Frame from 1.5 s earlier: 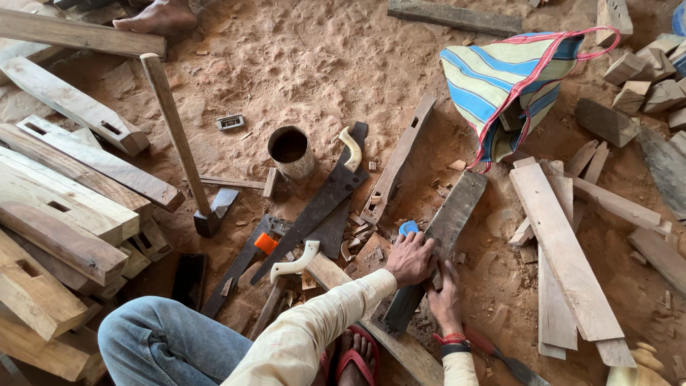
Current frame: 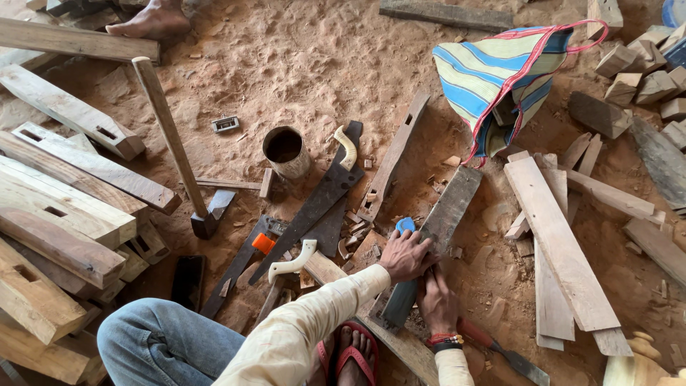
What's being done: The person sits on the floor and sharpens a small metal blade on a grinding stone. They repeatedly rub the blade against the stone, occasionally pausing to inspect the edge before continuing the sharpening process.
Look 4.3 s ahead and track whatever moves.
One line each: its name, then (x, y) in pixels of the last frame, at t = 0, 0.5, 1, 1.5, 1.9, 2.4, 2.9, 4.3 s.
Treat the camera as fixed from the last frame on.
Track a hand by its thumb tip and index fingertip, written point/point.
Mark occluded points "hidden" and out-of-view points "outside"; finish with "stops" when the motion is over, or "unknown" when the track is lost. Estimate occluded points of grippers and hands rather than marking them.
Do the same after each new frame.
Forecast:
small flat metal blade: (430, 272) (428, 271) (425, 277) (425, 274) (416, 288) (411, 286) (413, 287) (403, 306)
left hand: (440, 259)/(426, 245) (433, 252)/(428, 243) (429, 256)/(423, 249) (425, 256)/(420, 251) (416, 268)/(410, 264) (417, 268)/(417, 246) (430, 255)/(419, 236) (410, 274)/(398, 249)
right hand: (425, 281)/(430, 262) (429, 286)/(430, 258) (422, 292)/(422, 281) (422, 293)/(421, 284) (414, 313)/(415, 300) (395, 319)/(410, 294) (389, 317)/(409, 281) (377, 337)/(400, 295)

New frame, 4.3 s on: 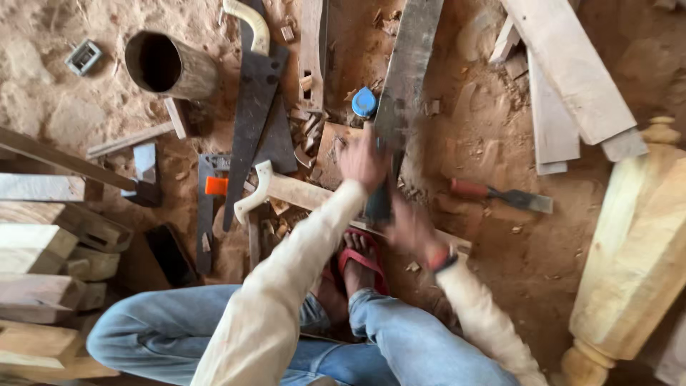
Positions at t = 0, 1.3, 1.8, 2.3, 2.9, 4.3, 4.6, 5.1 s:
small flat metal blade: (390, 182) (371, 221) (374, 214) (373, 208) (384, 168) (379, 179) (369, 219) (365, 221)
left hand: (389, 144)/(368, 121) (384, 186)/(364, 168) (380, 179)/(361, 169) (380, 174)/(363, 162) (389, 133)/(367, 114) (384, 142)/(367, 135) (379, 183)/(364, 175) (376, 191)/(362, 184)
right hand: (371, 225)/(382, 176) (358, 265)/(377, 213) (360, 261)/(380, 208) (355, 256)/(375, 197) (362, 214)/(381, 161) (367, 216)/(373, 181) (355, 270)/(372, 218) (354, 271)/(370, 220)

